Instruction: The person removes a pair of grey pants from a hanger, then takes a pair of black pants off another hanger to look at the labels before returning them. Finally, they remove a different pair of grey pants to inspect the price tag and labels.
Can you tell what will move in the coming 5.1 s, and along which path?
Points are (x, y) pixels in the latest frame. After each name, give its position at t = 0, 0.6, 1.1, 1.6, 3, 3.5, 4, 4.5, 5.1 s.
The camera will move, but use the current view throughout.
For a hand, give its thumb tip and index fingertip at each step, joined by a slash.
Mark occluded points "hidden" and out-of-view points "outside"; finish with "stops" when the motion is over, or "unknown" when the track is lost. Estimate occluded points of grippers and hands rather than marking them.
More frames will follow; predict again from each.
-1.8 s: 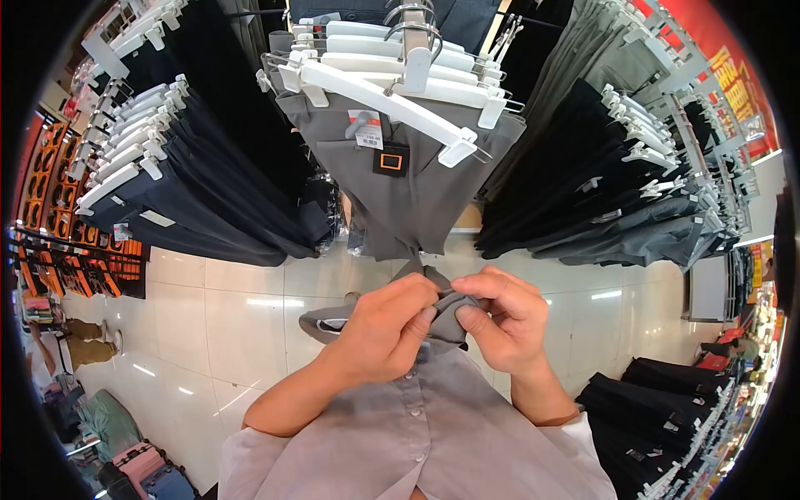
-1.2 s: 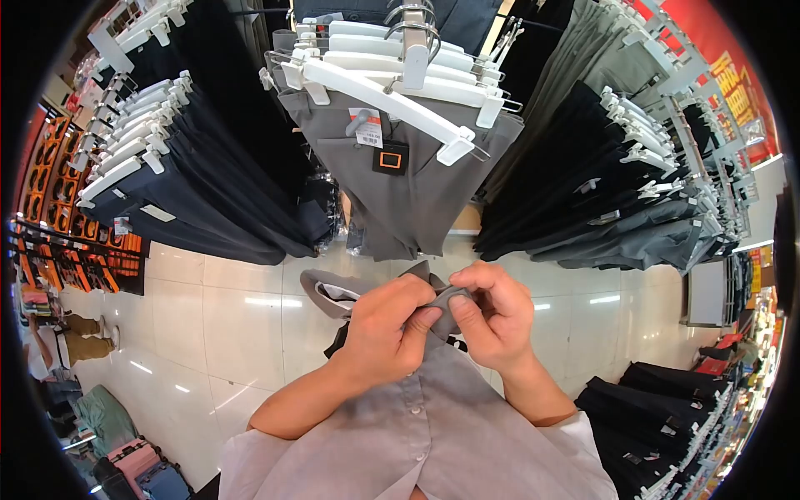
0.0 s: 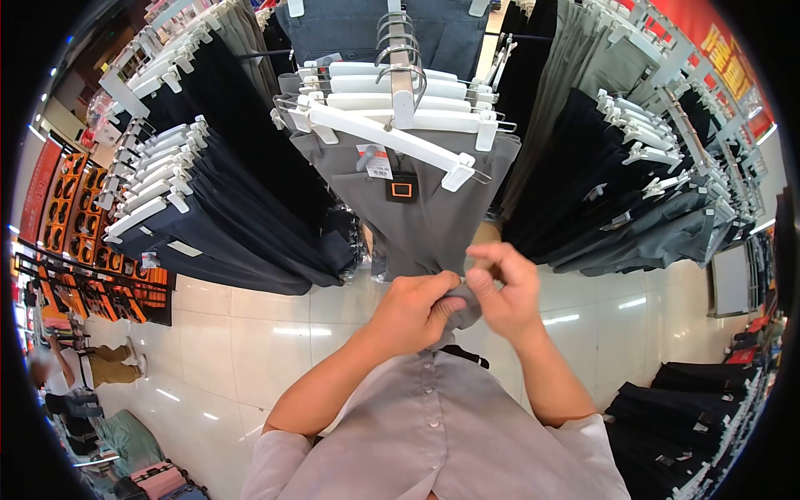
grey pants: (458, 310) (412, 273) (428, 218) (432, 225) (414, 241) (404, 267) (412, 265) (414, 263) (402, 261)
white clip hanger: (385, 137) (389, 138) (391, 142) (396, 140) (387, 146) (382, 154) (378, 153) (376, 154) (363, 151)
left hand: (464, 304)/(456, 291) (437, 213)/(432, 201) (420, 165)/(424, 148) (423, 168)/(429, 156) (411, 212)/(411, 198) (432, 231)/(436, 218) (450, 231)/(452, 218) (449, 239)/(450, 227) (446, 234)/(441, 216)
right hand: (469, 270)/(473, 253) (454, 180)/(463, 155) (453, 193)/(464, 179) (457, 195)/(469, 178) (458, 196)/(467, 179) (467, 195)/(470, 191) (468, 192)/(472, 190) (470, 192)/(473, 190) (460, 192)/(462, 191)

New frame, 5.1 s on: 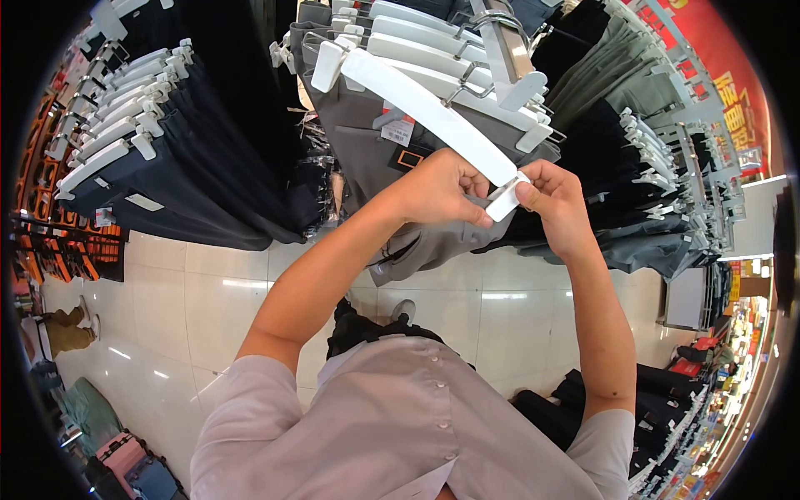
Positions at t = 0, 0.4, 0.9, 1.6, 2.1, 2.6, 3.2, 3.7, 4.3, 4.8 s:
grey pants: (431, 246) (441, 237) (448, 238) (469, 250) (463, 235) (449, 230) (422, 235) (414, 226) (388, 197) (362, 223)
white clip hanger: (431, 115) (435, 122) (434, 124) (442, 131) (449, 142) (456, 146) (452, 138) (447, 129) (438, 104) (459, 130)
left hand: (486, 224)/(483, 204) (497, 223)/(508, 191) (505, 218)/(507, 191) (530, 212)/(525, 181) (423, 239)/(442, 210) (362, 236)/(366, 220) (336, 254)/(329, 227) (303, 225)/(312, 208) (293, 159)/(314, 96) (290, 191)/(312, 137)
right hand: (514, 184)/(512, 183) (521, 190)/(516, 191) (521, 196)/(521, 172) (532, 201)/(537, 172) (537, 204)/(557, 163) (535, 192)/(546, 151) (530, 179)/(539, 140) (523, 172)/(539, 137) (518, 160)/(543, 138) (336, 124)/(334, 78)

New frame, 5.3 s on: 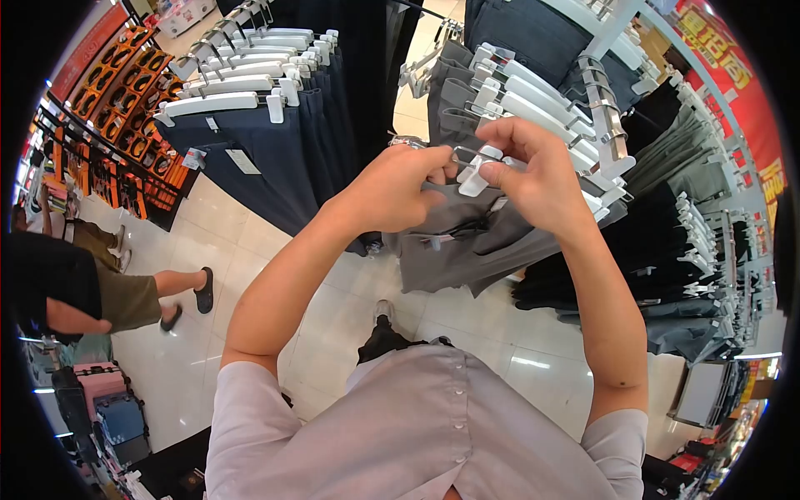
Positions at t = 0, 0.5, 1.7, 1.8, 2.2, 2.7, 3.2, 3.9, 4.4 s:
grey pants: (460, 244) (459, 243) (513, 231) (514, 237) (505, 243) (510, 246) (513, 252) (500, 237) (500, 237)
white clip hanger: (550, 187) (542, 188) (605, 196) (605, 196) (587, 193) (588, 194) (579, 196) (565, 186) (565, 186)
left hand: (433, 201)/(450, 172) (438, 215)/(449, 185) (601, 234)/(609, 233) (618, 233)/(630, 229) (618, 232)/(614, 214) (621, 244)/(621, 225) (623, 250)/(622, 228) (529, 258)/(532, 257) (543, 311)/(541, 311)
right hand: (481, 168)/(481, 136) (491, 188)/(490, 155) (608, 222)/(620, 205) (600, 226)/(612, 209) (596, 240)/(596, 234) (609, 249)/(615, 245) (615, 257)/(619, 252) (597, 282)/(597, 277) (514, 399)/(511, 397)

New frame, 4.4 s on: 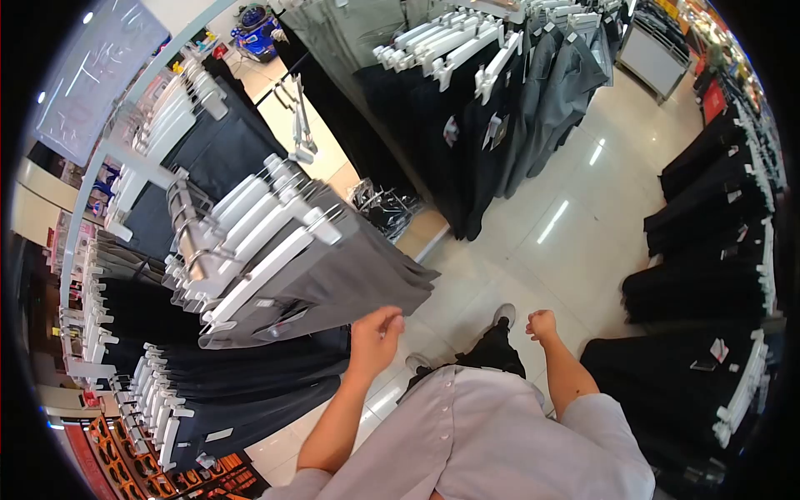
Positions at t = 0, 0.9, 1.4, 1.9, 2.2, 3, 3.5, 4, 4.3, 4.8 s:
black pants with tags: (490, 156) (490, 156) (467, 153) (497, 151) (496, 148) (521, 120) (521, 127) (528, 137) (530, 142) (546, 145)
white clip hanger: (500, 62) (500, 62) (504, 52) (511, 49) (516, 42) (489, 86) (486, 59) (504, 50) stops
left hand: (398, 317)/(399, 316) (476, 125)/(468, 126) (450, 115)/(439, 115) (475, 123)/(471, 120) (489, 116)/(491, 119) (536, 92)/(528, 85) (527, 100)/(520, 90) (527, 98)/(524, 94) (526, 99)/(523, 99) (550, 107)/(546, 105)
right hand: (531, 318)/(528, 319) (545, 80)/(541, 68) (485, 81)/(473, 71) (494, 83)/(484, 72) (488, 77)/(472, 58) (511, 76)/(496, 57) (523, 75)/(510, 64) (527, 62)/(520, 60) (543, 71)/(524, 70) (554, 93)/(546, 90)

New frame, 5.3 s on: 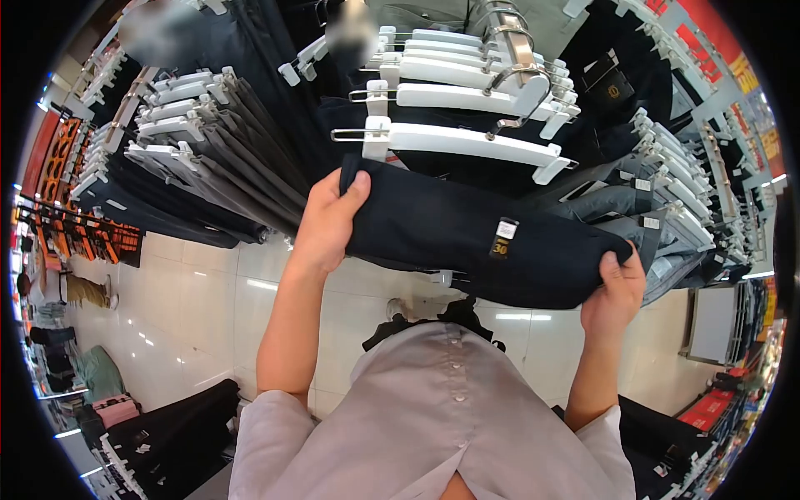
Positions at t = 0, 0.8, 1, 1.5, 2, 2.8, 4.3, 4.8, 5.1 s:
black pants with tags: (475, 237) (487, 245) (470, 228) (460, 222) (462, 241) (482, 240) (496, 250) (499, 248) (508, 245)
left hand: (366, 172)/(383, 172) (424, 299)/(421, 242) (427, 312)/(426, 238) (380, 260)/(385, 211) (376, 258)/(384, 210) (361, 239)/(333, 208) (378, 261)/(381, 225) (368, 262)/(384, 228) (374, 271)/(398, 233)
right hand: (607, 252)/(601, 238) (611, 207)/(599, 197) (579, 220)/(567, 210) (577, 209)/(560, 197) (583, 206)/(567, 192) (589, 211)/(567, 190) (596, 207)/(576, 177) (586, 211)/(567, 183) (593, 212)/(573, 186)

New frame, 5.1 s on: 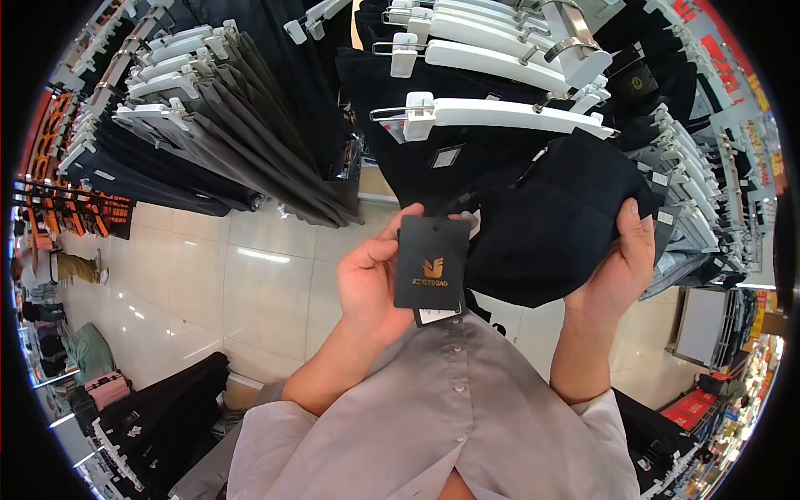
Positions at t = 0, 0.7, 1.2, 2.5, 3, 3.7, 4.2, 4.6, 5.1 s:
black pants with tags: (550, 225) (522, 229) (539, 233) (569, 238) (594, 218) (577, 196) (559, 203) (585, 196) (592, 200)
white clip hanger: (510, 114) (510, 114) (510, 114) (510, 114) (510, 114) (510, 114) (498, 114) (506, 132) (521, 142)
left hand: (394, 244)/(422, 202) (365, 214)/(401, 196) (383, 302)/(410, 270) (564, 248)/(569, 203) (585, 217)/(580, 203) (568, 193)/(571, 178) (570, 166)/(581, 157) stops
right hand: (636, 202)/(618, 171) (611, 199)/(594, 173) (628, 217)/(625, 186) (584, 230)/(589, 213) (607, 201)/(604, 193) (615, 143)/(621, 112) (590, 159)/(587, 128) (589, 173)/(587, 138) (596, 172)/(600, 155)

